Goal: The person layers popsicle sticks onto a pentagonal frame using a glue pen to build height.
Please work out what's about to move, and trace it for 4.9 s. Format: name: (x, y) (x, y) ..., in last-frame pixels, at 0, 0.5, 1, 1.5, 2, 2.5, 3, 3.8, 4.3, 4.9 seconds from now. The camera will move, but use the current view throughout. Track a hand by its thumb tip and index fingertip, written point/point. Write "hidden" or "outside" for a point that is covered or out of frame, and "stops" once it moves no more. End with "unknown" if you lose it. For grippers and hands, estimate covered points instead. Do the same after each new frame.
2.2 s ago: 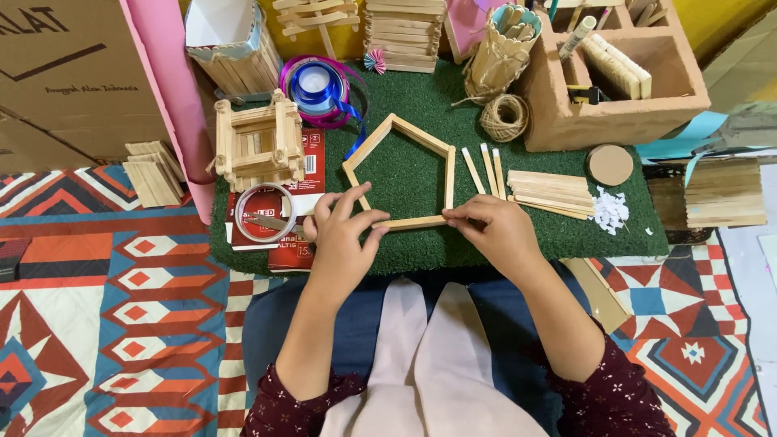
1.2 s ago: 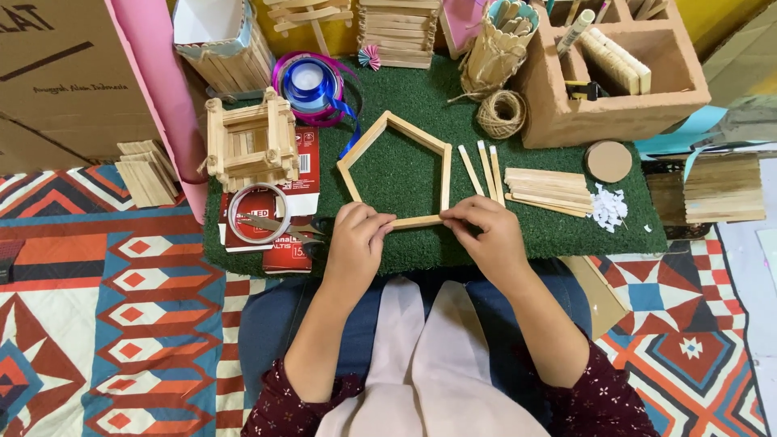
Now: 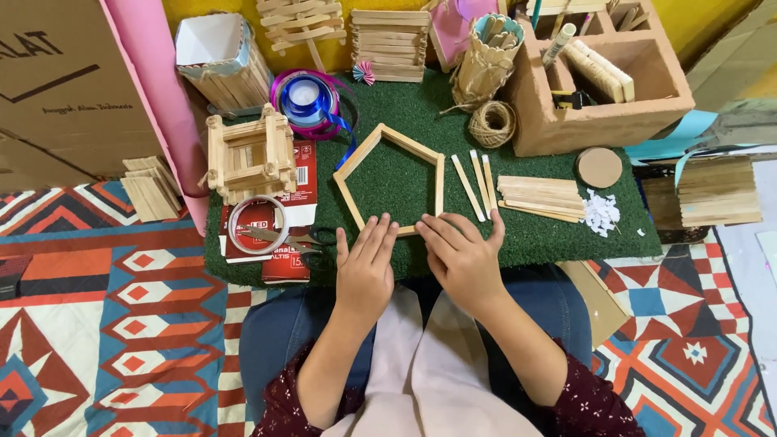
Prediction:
wooden popsicle stick with taped ends: (489, 181) (489, 181) (490, 190) (490, 208) (429, 277) (438, 287) hidden hidden hidden (443, 283)
left hand: (383, 248)/(399, 220) (385, 247)/(403, 221) (404, 231)/(402, 227) (420, 250)/(405, 212) (426, 262)/(424, 256) (439, 283)/(441, 279) (447, 292)/(448, 290) (443, 291)/(444, 289) (445, 292)/(444, 292) (439, 281)/(442, 281)
right hand: (428, 238)/(414, 223) (447, 223)/(433, 217) (491, 178)/(496, 185) (491, 203)/(491, 207) (438, 271)/(437, 264) (444, 271)/(442, 266) (452, 283)/(455, 279) (450, 283)/(448, 272) (449, 282)/(449, 273) (453, 272)/(454, 259)

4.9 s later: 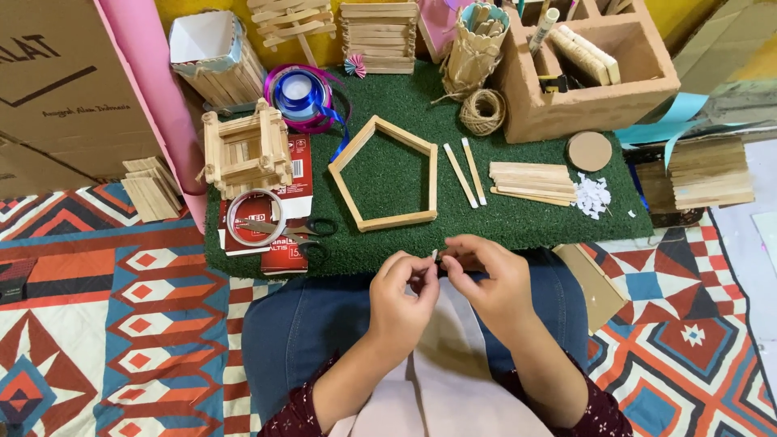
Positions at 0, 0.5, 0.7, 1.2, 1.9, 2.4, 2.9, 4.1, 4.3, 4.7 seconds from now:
wooden popsicle stick with taped ends: (436, 269) (428, 275) (426, 277) (419, 282) (428, 258) (404, 249) (409, 256) (408, 264) (397, 260) (410, 273)
left hand: (432, 267)/(434, 267) (434, 265)/(436, 270) (446, 277)/(445, 270) (425, 263)/(424, 256) (421, 243)/(414, 238) (433, 253)/(431, 259) (441, 259)/(436, 262) (443, 262)/(435, 272) (435, 260)/(426, 271) (439, 261)/(430, 280)
right hand: (445, 258)/(445, 245) (440, 261)/(440, 263) (442, 264)/(446, 269) (541, 217)/(539, 214) (466, 273)/(459, 254) (440, 264)/(440, 258) (442, 256)/(443, 255) stops

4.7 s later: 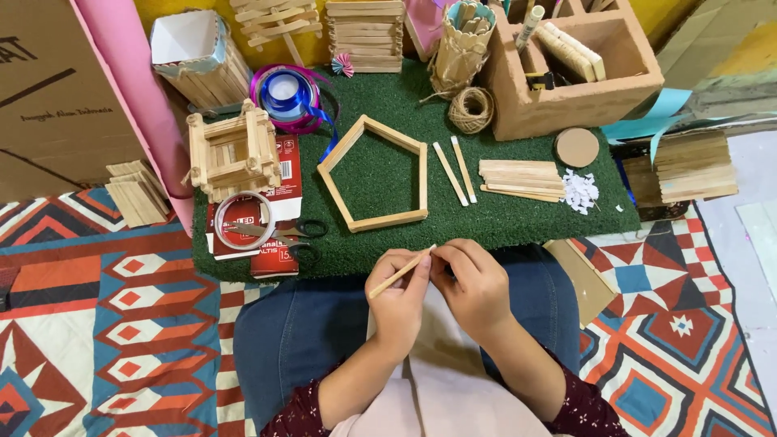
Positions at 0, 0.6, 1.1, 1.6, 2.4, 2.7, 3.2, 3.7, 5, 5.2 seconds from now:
wooden popsicle stick with taped ends: (402, 272) (402, 259) (394, 228) (417, 217) (401, 134) (388, 131) (387, 135) (387, 136) (396, 141) (394, 140)
left hand: (431, 259)/(422, 278) (432, 257)/(427, 267) (416, 251)/(414, 240) (388, 237)/(406, 212) (388, 111)/(394, 111) (358, 120)/(365, 110) (357, 123)/(364, 118) (357, 122)/(361, 118) (366, 124)/(376, 126) (366, 124)/(376, 126)
right hand: (434, 250)/(431, 251) (466, 248)/(465, 250) (591, 179)/(591, 174) (601, 179)/(601, 166) (432, 155)/(429, 144) (423, 150)/(417, 143) (420, 152)/(415, 148) (417, 150)/(413, 147) (423, 160)/(423, 144) (419, 160)/(421, 146)

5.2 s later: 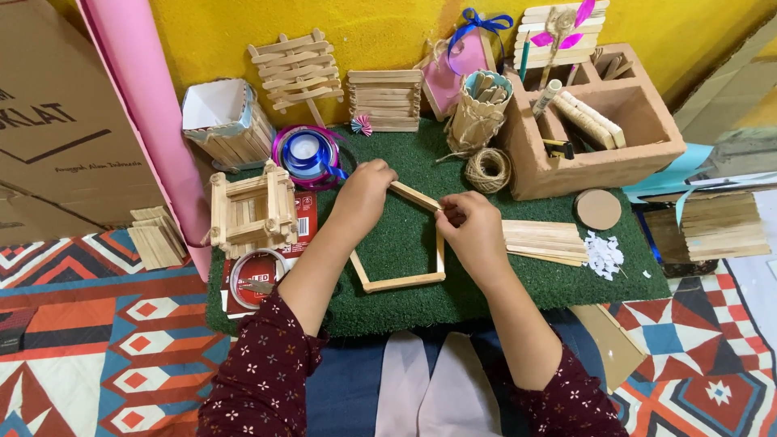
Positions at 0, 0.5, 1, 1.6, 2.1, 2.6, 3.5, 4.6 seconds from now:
wooden popsicle stick with taped ends: (497, 245) (497, 245) (497, 245) (497, 245) (497, 245) (493, 245) (437, 402) (450, 408)
left hand: (386, 180)/(396, 182) (387, 179)/(394, 182) (381, 193)/(395, 173) (378, 208)/(397, 166) (435, 275)/(447, 235) (474, 363)/(487, 330) (427, 317)/(429, 304) (427, 352)/(431, 338)
right hand: (439, 218)/(441, 203) (441, 212)/(442, 205) (441, 216)/(435, 203) (537, 232)/(532, 227) (512, 250)/(513, 249) (492, 252)/(502, 249) (450, 312)/(439, 306) (429, 335)/(432, 320)

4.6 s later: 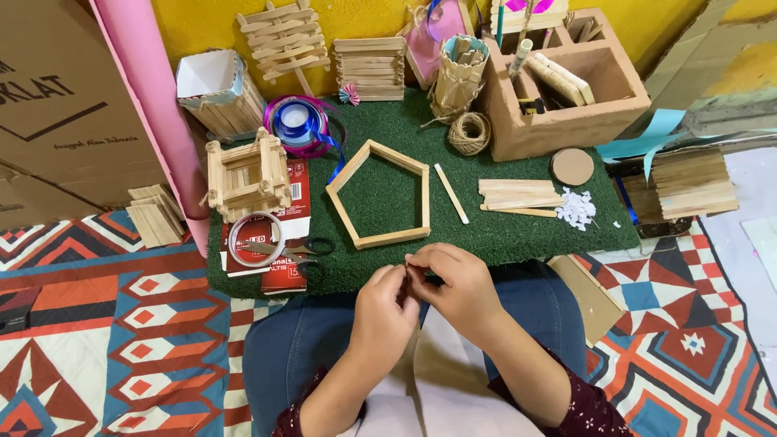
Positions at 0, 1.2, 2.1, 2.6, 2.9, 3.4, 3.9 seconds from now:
wooden popsicle stick with taped ends: (409, 285) (423, 279) (382, 271) (387, 263) (383, 280) (382, 284) (377, 277)
left hand: (410, 297)/(413, 283) (425, 290)/(423, 287) (371, 255)/(376, 247) (389, 262)/(385, 245) (421, 277)/(419, 274) (413, 277)/(412, 291) (409, 274)/(410, 281)
right hand: (410, 278)/(412, 262) (436, 274)/(431, 268) (589, 203)/(585, 190) (426, 285)/(421, 276) (424, 276)/(421, 270) (414, 273)/(416, 273) (414, 275)/(416, 277)

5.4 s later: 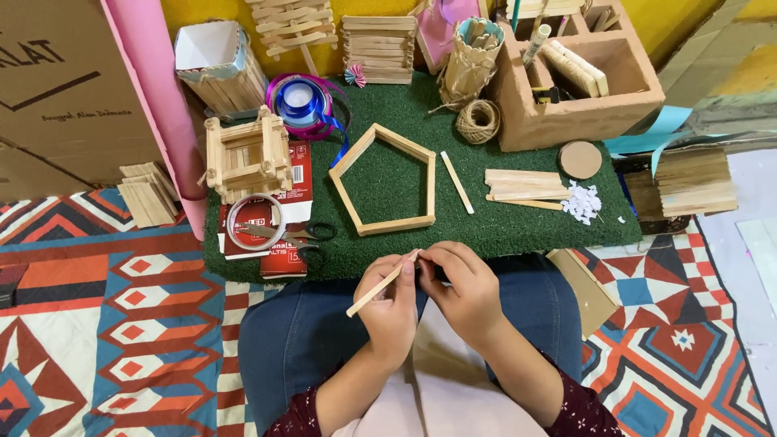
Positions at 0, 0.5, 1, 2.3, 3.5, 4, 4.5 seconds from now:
wooden popsicle stick with taped ends: (382, 284) (398, 295) (371, 266) (358, 141) (354, 148) stops
left hand: (413, 260)/(413, 280) (427, 276)/(423, 276) (404, 263)/(402, 257) (338, 164)/(340, 159) (335, 172)/(334, 167) stops
right hand: (422, 256)/(421, 255) (423, 268)/(431, 256) (550, 211)/(548, 207) (380, 130)/(372, 122) (377, 124)/(375, 121) stops

